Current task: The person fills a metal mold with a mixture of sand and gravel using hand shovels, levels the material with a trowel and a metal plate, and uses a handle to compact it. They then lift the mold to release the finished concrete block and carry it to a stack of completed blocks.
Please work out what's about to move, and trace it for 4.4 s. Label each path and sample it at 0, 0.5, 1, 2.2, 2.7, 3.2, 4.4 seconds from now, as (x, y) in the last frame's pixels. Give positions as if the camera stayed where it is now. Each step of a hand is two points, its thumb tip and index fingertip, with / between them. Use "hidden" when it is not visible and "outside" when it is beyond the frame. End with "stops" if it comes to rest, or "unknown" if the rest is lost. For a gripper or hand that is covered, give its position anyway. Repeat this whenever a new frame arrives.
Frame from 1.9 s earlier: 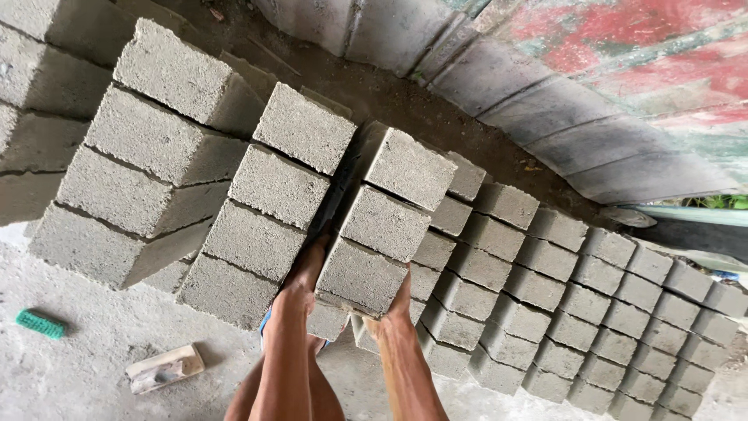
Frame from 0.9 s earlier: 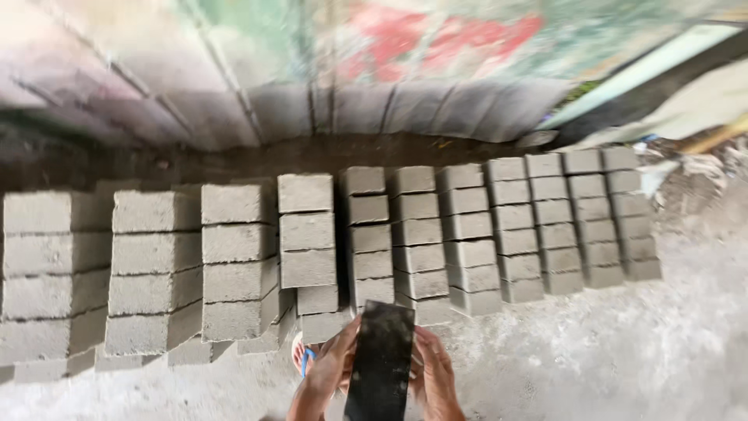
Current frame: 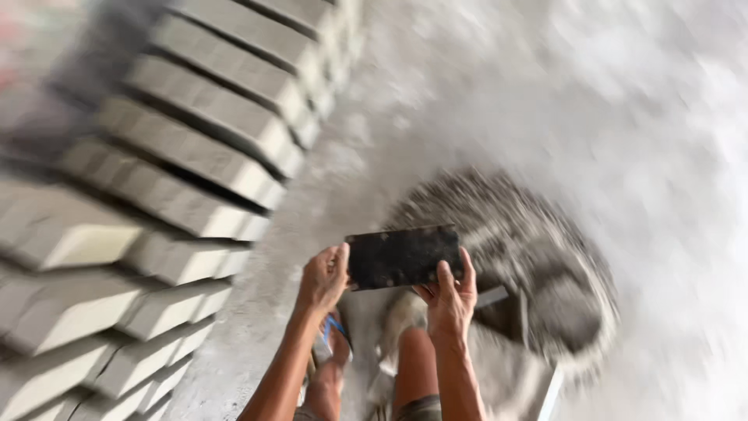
black rectangular base plate: (403, 257) (515, 414) (488, 388) (480, 370) (480, 370) (480, 370) hidden
metal hand scoop: (491, 296) (491, 296) (491, 296) (491, 296) (491, 296) (491, 296) (487, 236)
metal hand scoop: (522, 318) (522, 318) (522, 318) (522, 318) (522, 318) (522, 318) (551, 274)
left hand: (348, 256)/(351, 276) (504, 398)/(484, 386) (494, 396)/(473, 372) (460, 418)/outside (407, 398)/(398, 400) (438, 386)/(433, 390) (483, 252)/(480, 251)
right hand: (447, 275)/(462, 260) outside (527, 402)/(528, 402) outside outside outside (561, 289)/(561, 289)

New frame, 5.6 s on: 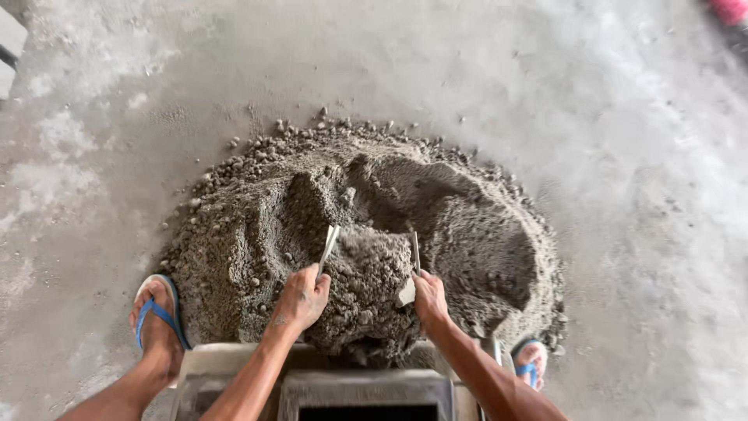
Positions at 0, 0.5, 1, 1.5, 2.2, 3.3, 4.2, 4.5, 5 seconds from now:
metal hand scoop: (327, 254) (334, 310) (347, 379) outside (300, 266) (323, 401) outside (344, 357) (261, 396)
metal hand scoop: (413, 267) (456, 331) (453, 388) outside (342, 305) outside outside outside (348, 351)
left hand: (326, 290)/(325, 291) (324, 364)/(321, 335) (338, 390)/(325, 394) outside/(357, 419) (295, 273)/(293, 261) outside outside (309, 399)/(330, 374) (261, 420)/(256, 395)
right hand: (415, 286)/(406, 287) (458, 361)/(447, 367) outside outside (357, 310)/(364, 311) outside outside outside (375, 355)/(386, 359)

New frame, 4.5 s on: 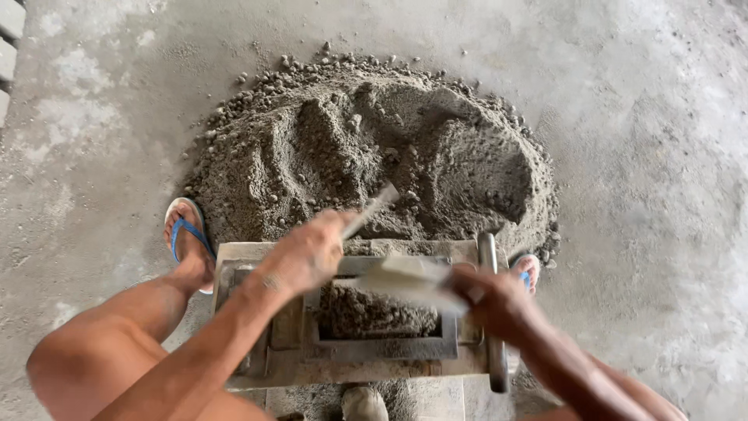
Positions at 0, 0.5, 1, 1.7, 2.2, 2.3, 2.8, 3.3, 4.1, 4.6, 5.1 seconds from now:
metal hand scoop: (365, 215) (297, 251) (337, 275) (391, 296) (329, 264) (337, 276) (390, 296) (263, 279) (367, 204) stops
metal hand scoop: (409, 282) (366, 231) (419, 270) (384, 331) (426, 267) (425, 284) (384, 333) (501, 277) (419, 199) stops
left hand: (337, 252)/(352, 239) (298, 271)/(291, 260) (339, 334)/(331, 299) (362, 309)/(389, 299) (331, 330)/(322, 293) (349, 331)/(330, 293) (350, 308)/(395, 289) (259, 303)/(255, 315) (293, 218)/(289, 234) (280, 293)/(273, 302) (221, 271)/(222, 276)
right hand: (449, 292)/(444, 292) (389, 233)/(398, 238) (454, 312)/(436, 296) (431, 340)/(420, 332) (457, 309)/(444, 290) (441, 320)/(447, 302) (435, 331)/(426, 343) (492, 308)/(489, 313) (476, 232)/(474, 230) (476, 302)/(465, 297) (448, 258)/(443, 265)

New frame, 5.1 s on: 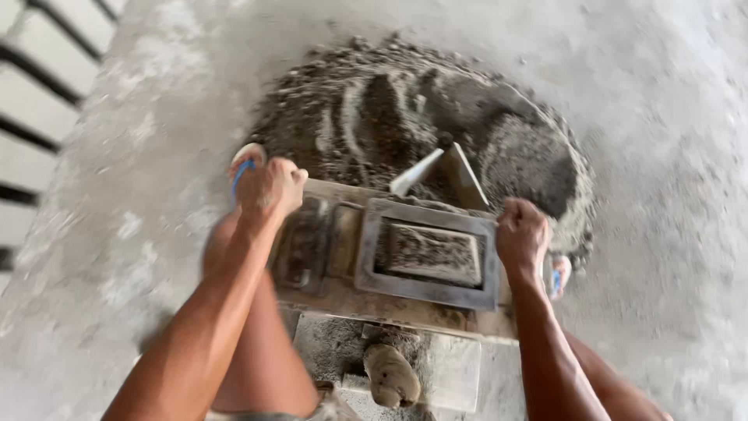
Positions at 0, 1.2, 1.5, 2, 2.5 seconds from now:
wooden press plate with handle: hidden (98, 225) (374, 214) (465, 248) (438, 254)
steel pipe: (516, 286) (516, 286) (516, 286) (502, 298) (560, 275)
left hand: (301, 190)/(298, 196) (104, 213)/(91, 195) (404, 229)/(394, 195) (504, 281)/(489, 251) (471, 279)/(464, 251)
right hand: (506, 214)/(497, 223) (212, 177)/(217, 178) (540, 226)/(541, 219) (522, 276)/(541, 277) (612, 243)/(593, 257)

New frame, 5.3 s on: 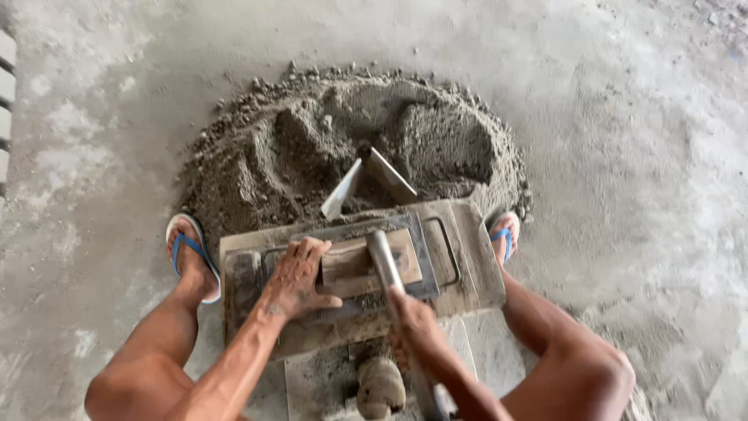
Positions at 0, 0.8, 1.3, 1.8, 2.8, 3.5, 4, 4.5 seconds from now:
wooden press plate with handle: (365, 264) (294, 285) (229, 256) outside hidden hidden hidden hidden
steel pipe: (403, 316) (470, 262) stops
flat metal leveling plate: hidden hidden hidden hidden hidden (661, 383) (716, 418) outside
left hand: (346, 311)/(328, 249) (335, 284)/(302, 266) (261, 272)/(241, 232) outside (380, 266)/(382, 237) (646, 228)/(626, 214) (721, 387)/(694, 379) (721, 408)/(694, 391)
right hand: (396, 295)/(389, 322) (396, 242)/(399, 240) (285, 269)/(250, 224) outside (397, 251)/(383, 222) (695, 325)/(707, 314) outside outside

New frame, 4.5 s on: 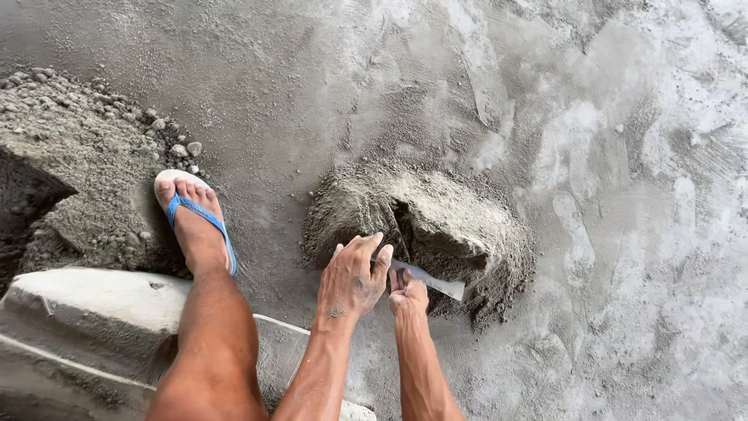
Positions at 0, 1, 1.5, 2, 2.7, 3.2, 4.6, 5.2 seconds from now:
flat metal leveling plate: (427, 278) outside outside outside outside outside outside outside
left hand: (393, 256)/(383, 243) outside outside outside outside outside outside outside
right hand: (408, 278)/(411, 278) outside outside outside outside outside outside outside

